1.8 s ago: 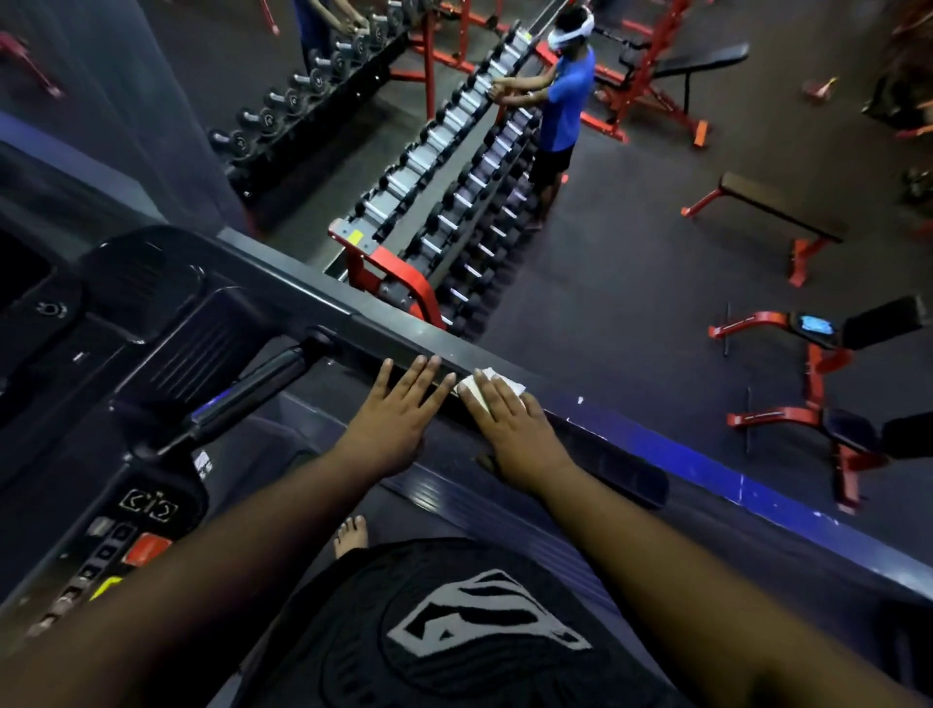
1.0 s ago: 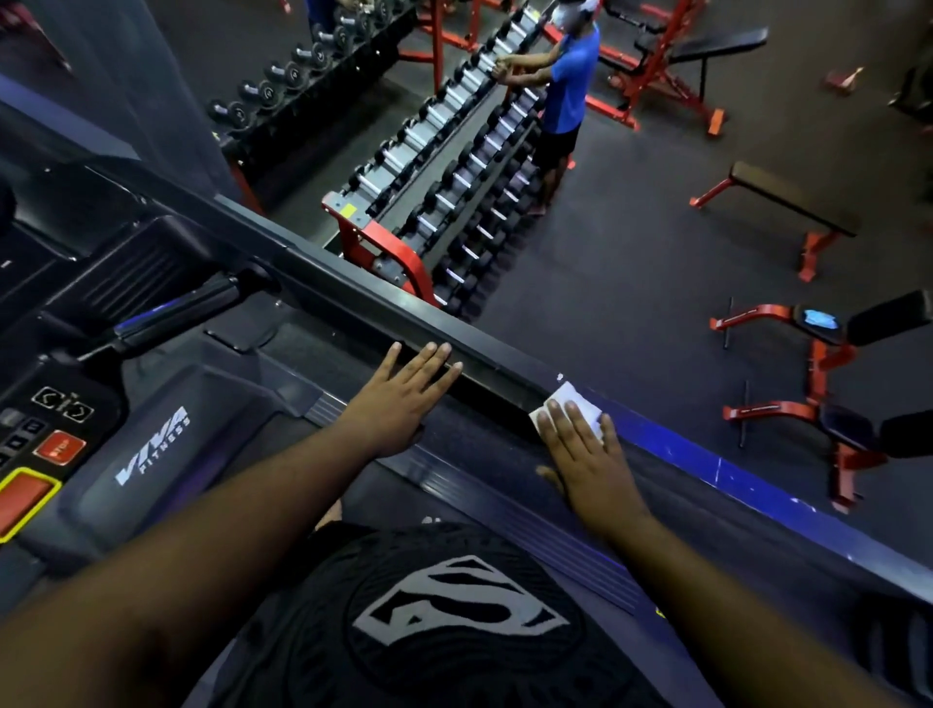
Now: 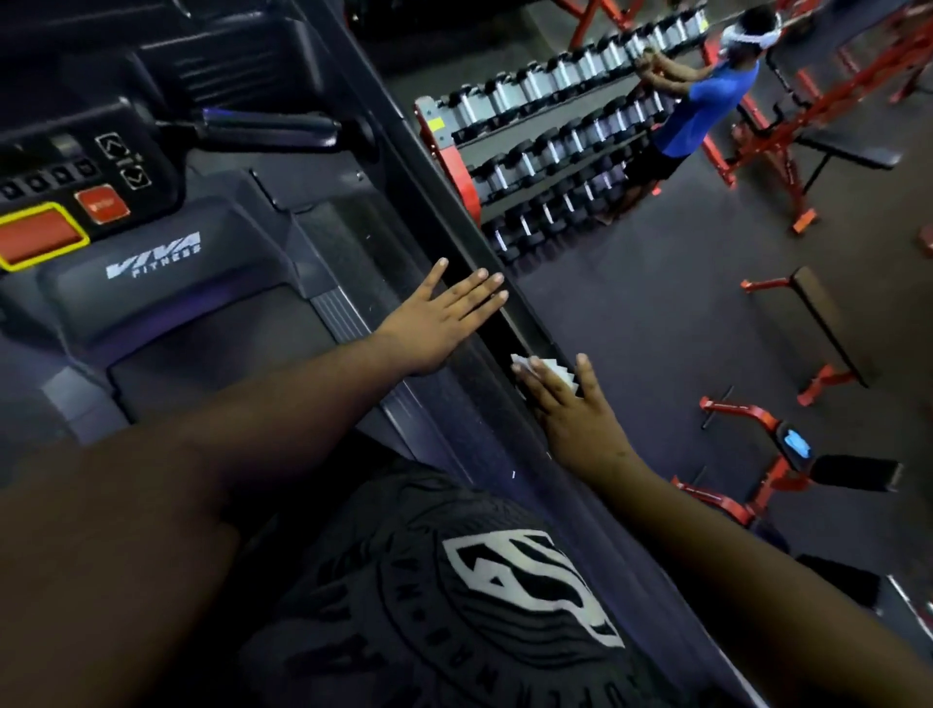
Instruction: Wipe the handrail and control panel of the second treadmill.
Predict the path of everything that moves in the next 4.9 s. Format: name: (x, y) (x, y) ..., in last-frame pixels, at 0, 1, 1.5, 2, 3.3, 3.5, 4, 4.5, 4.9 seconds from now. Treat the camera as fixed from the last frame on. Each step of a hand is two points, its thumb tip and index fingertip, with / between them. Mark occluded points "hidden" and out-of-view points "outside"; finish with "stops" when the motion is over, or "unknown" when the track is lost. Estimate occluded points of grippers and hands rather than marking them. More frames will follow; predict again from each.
white paper wipe: (547, 375) (478, 315) (446, 260) (418, 196) (461, 252) (503, 305) (529, 357) (569, 385) (557, 382)
left hand: (449, 339)/(497, 286) (380, 265)/(423, 200) (337, 194)/(383, 139) (317, 166)/(361, 105) (403, 254)/(447, 189) (414, 275)/(462, 217) (450, 327)/(501, 278) (469, 378)/(523, 327) (479, 403)/(533, 351)
right hand: (547, 417)/(524, 378) (485, 360)/(464, 322) (451, 302)/(433, 266) (407, 237)/(389, 198) (475, 288)/(451, 247) (513, 351)/(489, 307) (542, 405)/(517, 367) (550, 430)/(574, 376) (573, 432)/(557, 380)

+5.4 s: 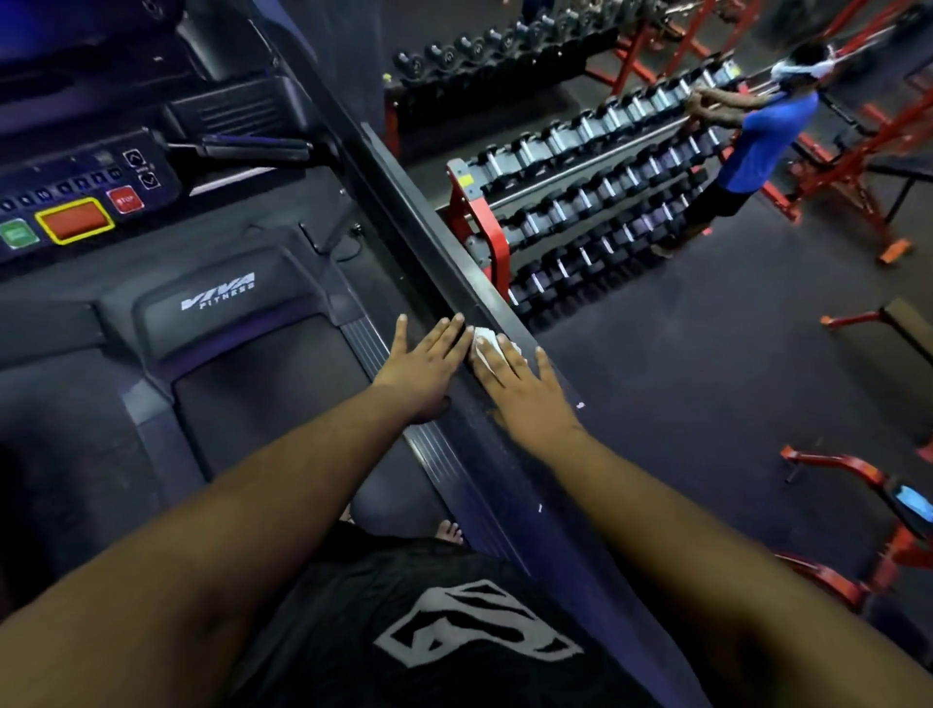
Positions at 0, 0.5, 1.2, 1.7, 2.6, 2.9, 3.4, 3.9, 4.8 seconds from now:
white paper wipe: (490, 345) (509, 364) (631, 627) outside outside outside outside outside outside
left hand: (448, 397)/(467, 323) (463, 413)/(494, 344) (621, 597)/(609, 587) outside outside outside outside outside outside
right hand: (495, 404)/(482, 348) (525, 410)/(506, 353) (643, 626)/(648, 628) outside outside outside outside outside outside

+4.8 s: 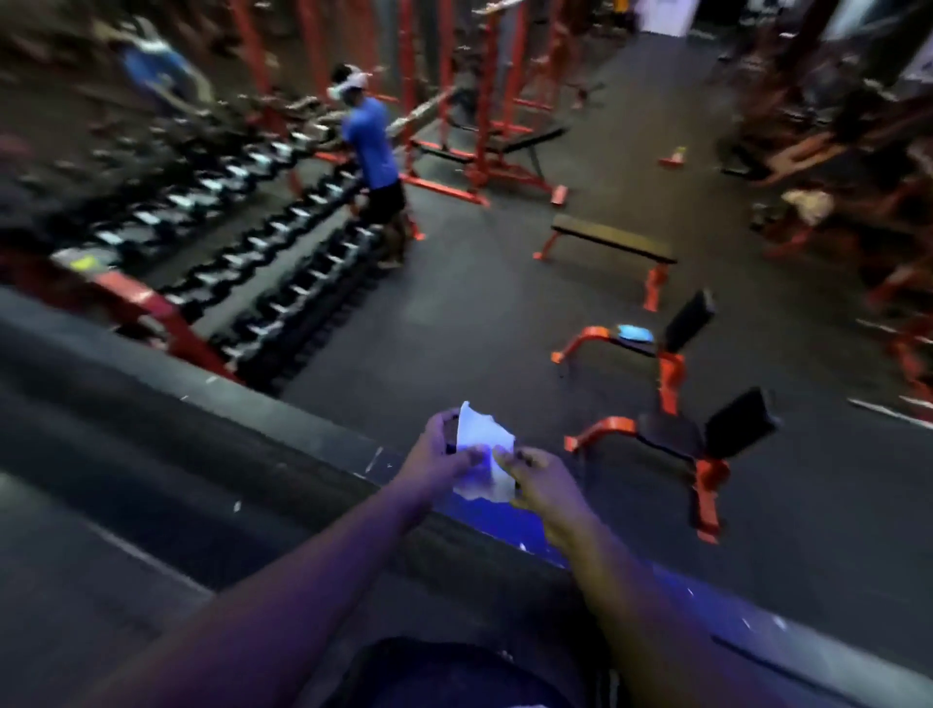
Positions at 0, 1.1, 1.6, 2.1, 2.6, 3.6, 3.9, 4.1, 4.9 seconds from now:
white paper wipe: (483, 454) (29, 360) outside outside outside outside outside outside outside
left hand: (481, 455)/(463, 419) (5, 338)/outside outside outside outside outside outside outside outside
right hand: (494, 447)/(499, 474) (19, 340)/(11, 316) outside outside outside outside outside outside outside

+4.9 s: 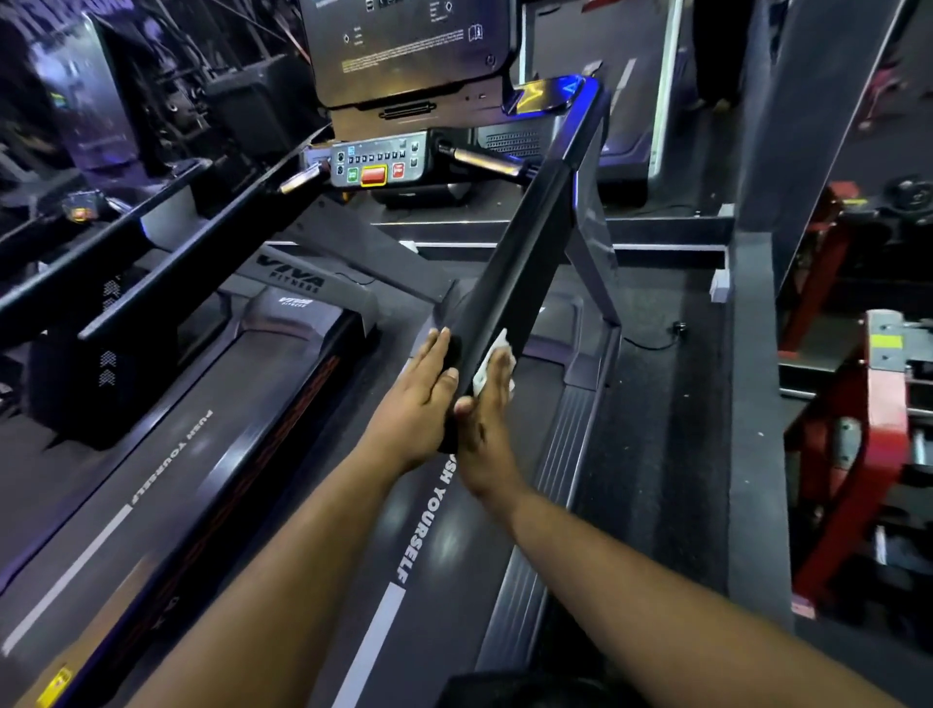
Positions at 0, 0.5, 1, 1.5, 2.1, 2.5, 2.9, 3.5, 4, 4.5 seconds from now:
white paper wipe: (494, 363) (497, 366) (499, 325) (497, 321) (520, 295) (519, 272) (529, 267) (554, 242) (573, 190) (577, 154)
left hand: (448, 372)/(442, 330) (450, 373)/(445, 331) (460, 361)/(454, 319) (470, 346)/(463, 303) (488, 329)/(479, 285) (498, 308)/(489, 265) (508, 290)/(500, 249) (515, 279)/(503, 241) (518, 272)/(507, 234) (527, 259)/(513, 220)
right hand: (459, 390)/(503, 349) (463, 386)/(505, 351) (464, 360)/(502, 312) (461, 373)/(492, 322) (499, 326)/(520, 291) (499, 313)/(515, 273) (504, 312)/(518, 276) (533, 253)/(551, 240) (554, 188)/(569, 190) (552, 174)/(569, 154)

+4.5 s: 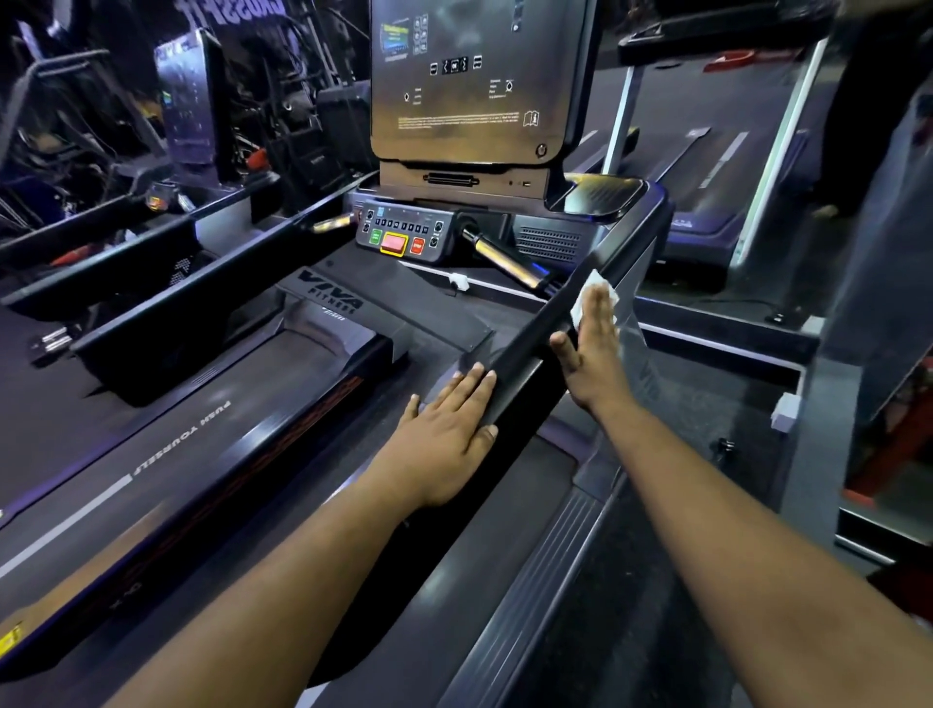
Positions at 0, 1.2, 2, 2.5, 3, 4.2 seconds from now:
white paper wipe: (593, 299) (634, 274) (618, 246) (600, 267) (556, 313) (373, 523)
left hand: (492, 422)/(492, 366) (571, 330)/(566, 286) (585, 314)/(577, 273) (581, 321)/(557, 261) (530, 404)/(508, 330) (367, 636)/(327, 502)
right hand: (550, 326)/(592, 287) (615, 279)/(635, 269) (578, 262)/(596, 235) (578, 308)/(572, 265) (529, 379)/(523, 313) (312, 653)/(364, 478)

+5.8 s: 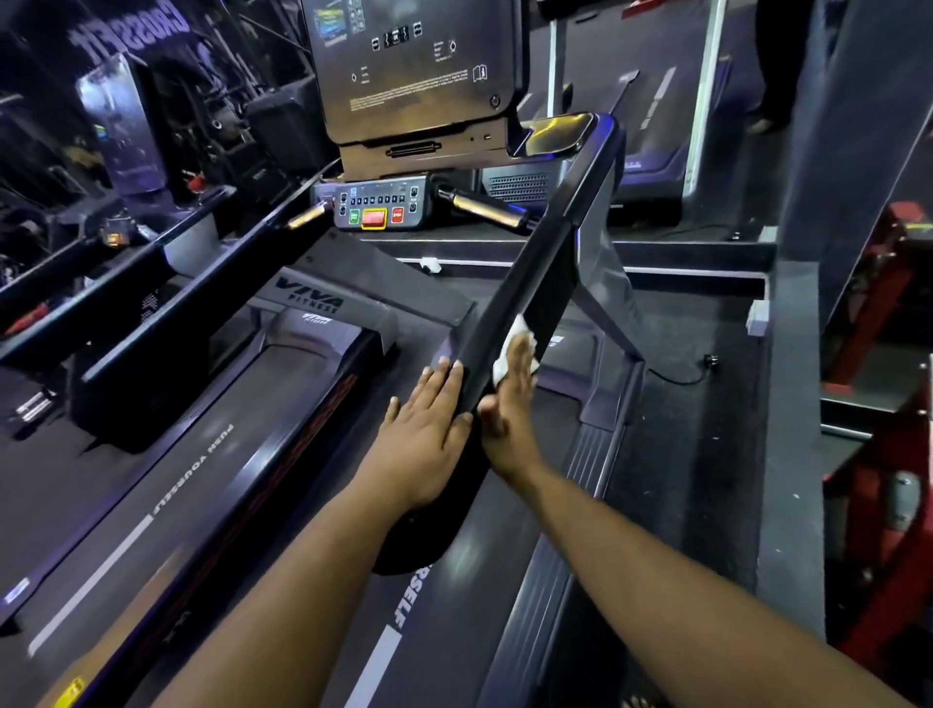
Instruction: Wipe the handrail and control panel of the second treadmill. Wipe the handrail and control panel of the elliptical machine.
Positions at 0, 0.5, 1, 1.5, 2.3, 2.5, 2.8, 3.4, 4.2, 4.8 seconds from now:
white paper wipe: (515, 350) (543, 289) (524, 342) (454, 485) outside outside outside hidden hidden outside
left hand: (465, 412)/(457, 360) (477, 394)/(466, 343) (477, 393)/(464, 343) (424, 479)/(403, 423) outside outside outside unknown
right hand: (485, 384)/(521, 338) (517, 308)/(545, 283) (498, 360)/(527, 334) (443, 524)/(454, 470) outside outside outside unknown

